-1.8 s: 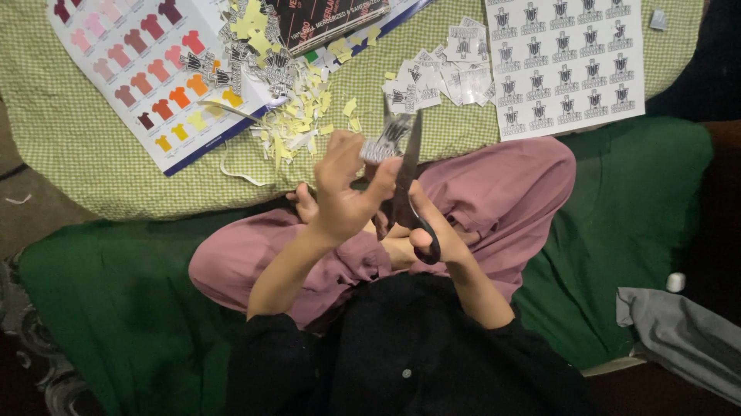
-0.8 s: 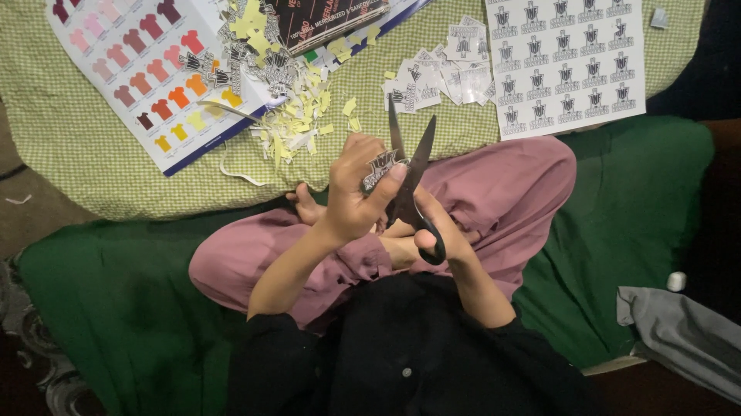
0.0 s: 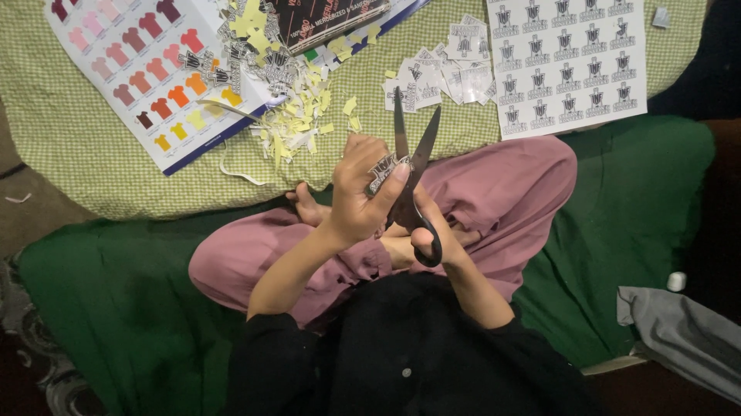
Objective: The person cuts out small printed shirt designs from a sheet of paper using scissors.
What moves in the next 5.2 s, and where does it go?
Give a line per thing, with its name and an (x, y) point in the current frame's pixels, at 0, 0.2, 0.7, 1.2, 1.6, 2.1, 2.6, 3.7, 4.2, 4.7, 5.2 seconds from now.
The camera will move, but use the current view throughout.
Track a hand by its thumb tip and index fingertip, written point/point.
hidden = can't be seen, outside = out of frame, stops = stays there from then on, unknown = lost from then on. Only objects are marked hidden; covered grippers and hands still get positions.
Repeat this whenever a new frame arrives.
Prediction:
trimmed shirt logo cutout: (386, 171) (387, 170) (390, 164) (389, 164) (378, 154) (381, 146) (389, 137) stops
left hand: (410, 165)/(390, 184) (407, 162)/(390, 183) (409, 163)/(394, 179) (407, 162)/(392, 184) (390, 155)/(382, 185) (387, 150)/(375, 173) (382, 145)/(368, 171) (394, 147)/(369, 178) (395, 145)/(369, 172) (391, 143)/(364, 171) (400, 144)/(374, 171)
right hand: (427, 244)/(393, 166) (421, 245)/(393, 173) (422, 242)/(393, 171) (418, 245)/(391, 169) (423, 253)/(377, 192) (425, 244)/(382, 194) (419, 243)/(375, 197) (419, 248)/(375, 190) (421, 244)/(376, 193) (418, 242)/(372, 195) (418, 241)/(372, 189)

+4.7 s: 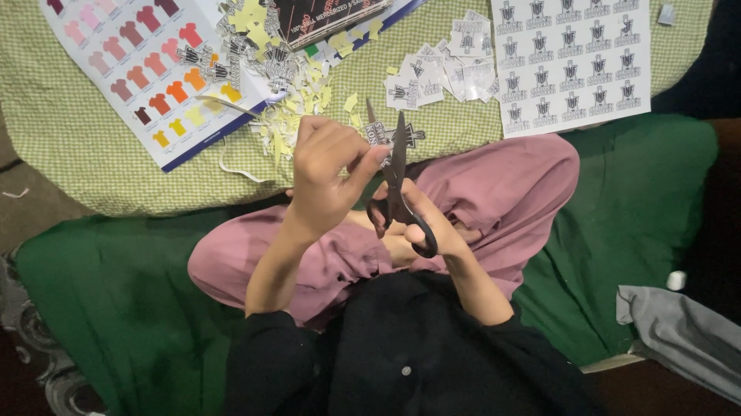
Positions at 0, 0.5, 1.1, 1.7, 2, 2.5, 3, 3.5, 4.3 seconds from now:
black-handled scissors: (394, 187) (398, 185) (402, 184) (456, 140) (447, 122) (439, 110) (451, 132) (437, 118) (443, 113)
trimmed shirt logo cutout: (390, 136) (391, 133) (393, 147) (399, 135) (399, 130) (380, 125) (235, 64) (238, 55) hidden
pile of yellow paper scraps: (292, 113) (292, 113) (292, 113) (292, 113) (292, 113) (292, 113) (292, 113) (292, 113) (289, 92)
left hand: (391, 141)/(363, 169) (399, 143)/(373, 170) (405, 152)/(385, 168) (412, 144)/(397, 146) (412, 140)/(387, 145) (376, 134)/(372, 132) (246, 54)/(256, 71) (248, 61)/(262, 82) (293, 106)/(296, 72)
right hand: (417, 241)/(372, 194) (417, 240)/(372, 187) (416, 241)/(379, 162) (405, 171)/(438, 133) (404, 141)/(432, 121) (394, 131)/(419, 118) (420, 159)/(447, 126) (412, 139)/(441, 112) (416, 135)/(449, 107)

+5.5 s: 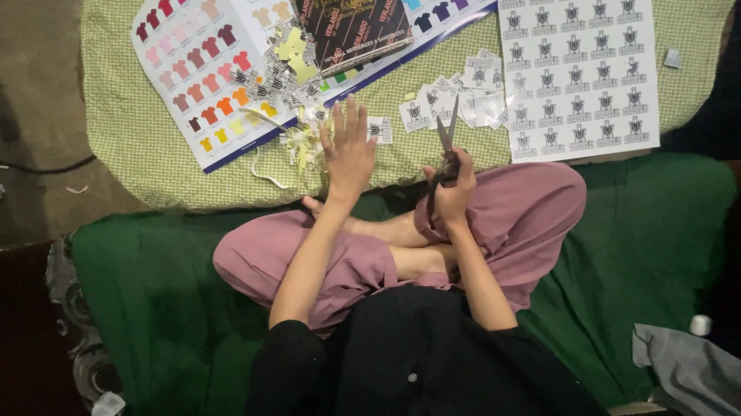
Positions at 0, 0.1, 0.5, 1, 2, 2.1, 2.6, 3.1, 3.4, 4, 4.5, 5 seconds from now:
black-handled scissors: (448, 151) (451, 151) (466, 152) (462, 151) (457, 148) (460, 150) (452, 150) (456, 146) (447, 107) (481, 117) (445, 126) (437, 147)
square paper with shirt logo: (380, 129) (380, 129) (380, 129) (380, 129) (380, 129) (380, 129) (380, 129) (380, 129) (380, 129) (355, 153) (336, 142) (353, 146)
square paper with shirt logo: (415, 113) (415, 113) (412, 114) (394, 112) stops
pile of yellow paper scraps: (308, 139) (299, 162) stops
left hand: (377, 137)/(361, 105) (366, 134)/(348, 105) (415, 132)/(410, 99) (377, 119)/(357, 95) (382, 129)/(359, 91) (376, 125)/(350, 90) (386, 117)/(352, 81) (386, 119)/(361, 86) (334, 117)/(337, 102) (379, 141)/(360, 122) (351, 120)/(380, 111) (375, 123)/(381, 125)
right hand: (419, 167)/(450, 146) (423, 165)/(451, 146) (435, 158)/(465, 144) (433, 161)/(460, 148) (431, 162)/(455, 145) (434, 162)/(458, 145) (428, 161)/(451, 143) (432, 163)/(453, 144) (430, 132)/(444, 107) (446, 124)/(474, 98) (423, 150)/(434, 132) (408, 181)/(426, 145)

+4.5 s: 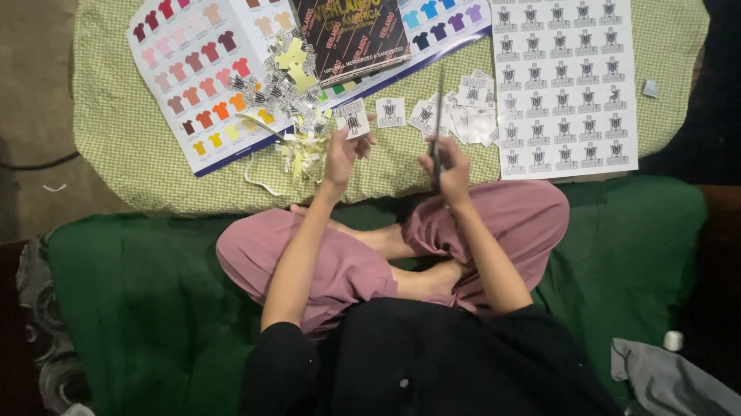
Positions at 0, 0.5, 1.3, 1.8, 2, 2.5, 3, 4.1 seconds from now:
black-handled scissors: (437, 133) (428, 153) (452, 141) (400, 178) stops
square paper with shirt logo: (352, 118) (371, 121) (377, 122) (368, 120) (387, 129) (395, 138) stops
left hand: (346, 123)/(374, 116) (369, 127)/(375, 130) (370, 127)/(373, 139) (359, 132)/(363, 151) (375, 138)/(373, 160) (386, 147)/(379, 164) stops
right hand: (415, 156)/(426, 138) (400, 185)/(418, 150) (417, 173)/(439, 129) (403, 205)/(388, 184) (397, 212)/(387, 188) (409, 211)/(389, 187) (414, 208)/(392, 183) (419, 209)/(391, 185)

